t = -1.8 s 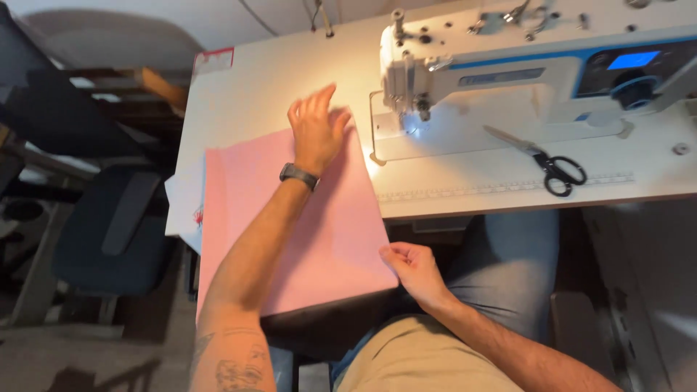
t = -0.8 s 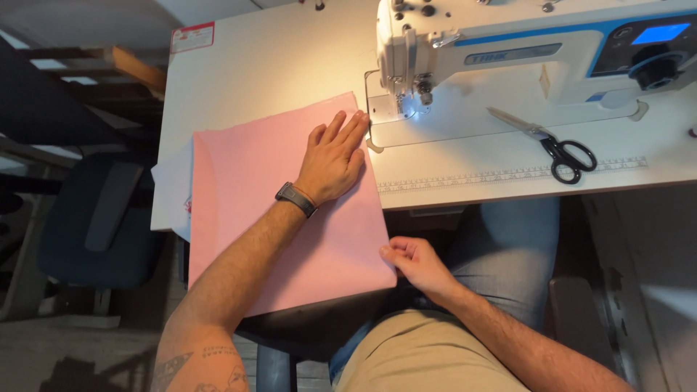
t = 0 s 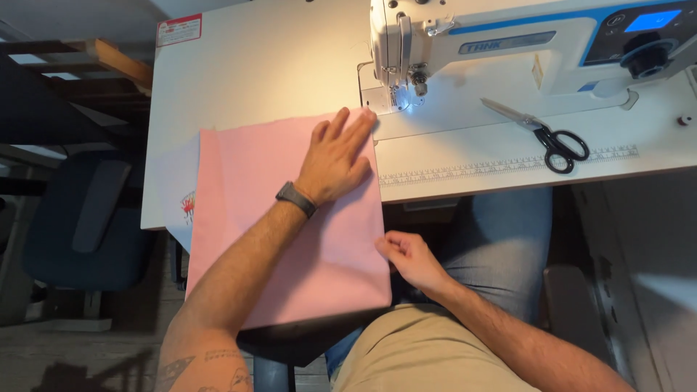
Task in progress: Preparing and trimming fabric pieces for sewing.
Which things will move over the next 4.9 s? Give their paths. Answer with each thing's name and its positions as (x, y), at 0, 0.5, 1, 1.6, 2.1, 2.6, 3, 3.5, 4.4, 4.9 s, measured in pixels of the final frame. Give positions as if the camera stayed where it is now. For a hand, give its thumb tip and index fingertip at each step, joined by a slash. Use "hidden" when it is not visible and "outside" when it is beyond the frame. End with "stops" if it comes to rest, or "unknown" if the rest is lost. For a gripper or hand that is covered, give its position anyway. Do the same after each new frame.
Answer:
pink and black fabric piece: (290, 226) (307, 231) (305, 227) (306, 227) (310, 227) (309, 223) stops
white sheet with colorful print: (182, 198) (197, 202) (193, 198) (194, 196) (194, 196) (194, 196) (194, 196) (194, 196) (196, 191) (197, 187)
left hand: (361, 158)/(373, 115) (393, 165)/(398, 121) (403, 153)/(393, 117) (404, 154)/(396, 117) (404, 146)/(403, 120) (402, 147)/(399, 118) (403, 148)/(399, 118) (402, 146)/(400, 119) (406, 148)/(382, 108) (407, 147)/(384, 106)
right hand: (379, 243)/(378, 255) (397, 248)/(398, 264) (400, 240)/(403, 258) (397, 238)/(400, 256) (419, 236)/(417, 239) (550, 123)/(572, 107) (555, 126)/(573, 109) (553, 124)/(564, 125) (554, 133)/(571, 123) (554, 134)/(572, 125)

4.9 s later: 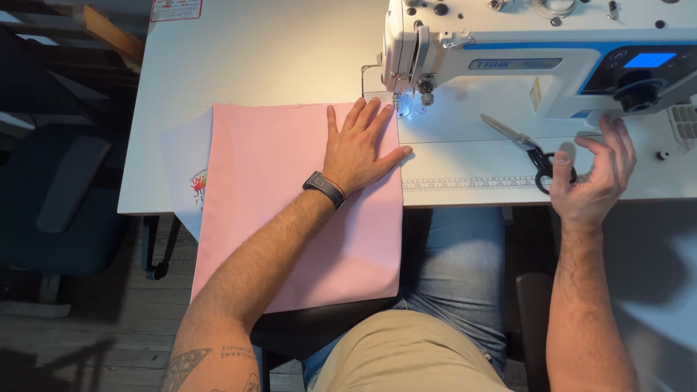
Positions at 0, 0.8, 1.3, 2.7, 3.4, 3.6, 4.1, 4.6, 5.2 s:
pink and black fabric piece: (302, 215) hidden hidden (303, 196) (301, 195) (300, 195) (300, 190) (301, 187) (301, 182)
black-handled scissors: (534, 152) (534, 152) (534, 152) (534, 152) (534, 152) (534, 152) (534, 152) (530, 156) (507, 134)
white sheet with colorful print: (187, 174) (187, 174) (187, 174) (188, 157) (188, 158) (187, 157) (188, 154) stops
right hand: (558, 151)/(575, 144) (566, 146)/(569, 154) (564, 147)/(568, 159) (567, 147)/(571, 165) (568, 149)/(570, 169) (569, 149)/(570, 169) (561, 148)/(568, 165) (557, 185)/(560, 179) (510, 164)/(520, 142)

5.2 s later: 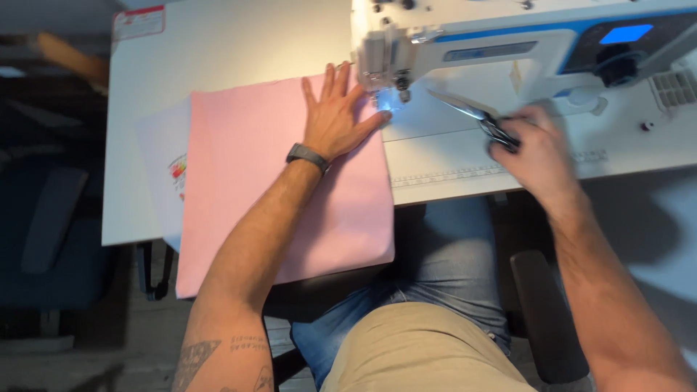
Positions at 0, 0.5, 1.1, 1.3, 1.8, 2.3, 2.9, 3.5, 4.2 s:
black-handled scissors: (487, 121) (421, 85) (455, 92) (470, 104) stops
left hand: (389, 117)/(371, 74) (381, 119)/(359, 69) (365, 142)/(340, 97) (349, 177)/(323, 121) (345, 293)/(365, 260) (343, 299)/(351, 277) (354, 235)/(372, 199) (353, 255)/(363, 214) (373, 256)/(365, 210)
right hand: (493, 150)/(501, 127) (439, 110)/(442, 90) (453, 113)/(466, 112) (475, 136)/(490, 119) (439, 193)/(444, 208) (388, 232)/(387, 236) (387, 219)/(383, 228) (379, 213)/(379, 224) (393, 245)/(392, 251)

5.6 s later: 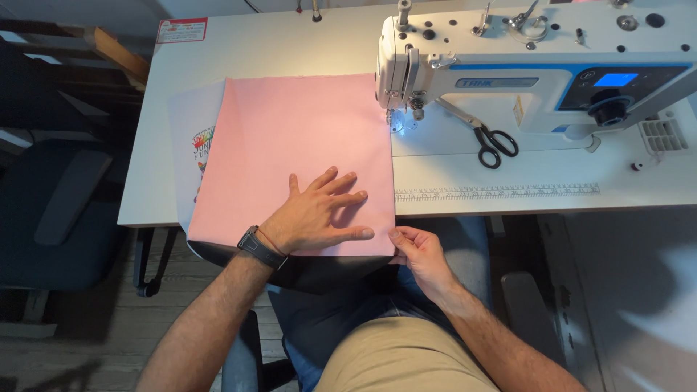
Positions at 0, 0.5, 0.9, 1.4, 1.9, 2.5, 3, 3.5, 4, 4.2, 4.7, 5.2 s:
pink and black fabric piece: (300, 176) (299, 168) (299, 160) (299, 152) (298, 141) (300, 135) (298, 128) (298, 123) (299, 118) (300, 115) (301, 111) (302, 103)
white sheet with colorful print: (193, 149) (192, 141) (192, 135) (194, 130) hidden hidden (197, 105) (199, 94) (201, 87) (203, 84) (206, 76) (208, 68)
left hand: (371, 233)/(361, 198) (367, 226)/(361, 188) (359, 206)/(362, 181) (358, 204)/(362, 172) unknown
right hand: (390, 231)/(382, 235) (400, 222)/(390, 223) (401, 233)/(386, 218) (404, 227)/(387, 211) (405, 224)/(388, 201) (402, 218)/(386, 191) (398, 211)/(383, 181) (397, 202)/(383, 171) (396, 194)/(383, 163) (396, 192)/(386, 159) (431, 179)/(424, 147) (541, 173)/(544, 145)

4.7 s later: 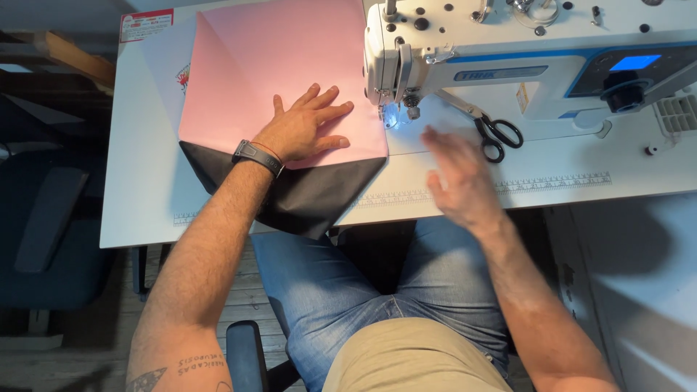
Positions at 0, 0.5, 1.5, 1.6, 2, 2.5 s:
pink and black fabric piece: (283, 105) (283, 96) (285, 83) (284, 83) (283, 82) (279, 76)
white sheet with colorful print: (169, 75) (170, 64) (179, 37) (178, 39) (178, 36) (173, 30)
left hand: (350, 143)/(348, 109) (346, 132)/(348, 97) (344, 110)/(347, 77) (344, 108)/(347, 75) stops
right hand: (432, 170)/(423, 136) (553, 159)/(557, 126) (563, 156)/(585, 121) (563, 156)/(584, 121) (565, 154)/(583, 122) (570, 156)/(567, 135)

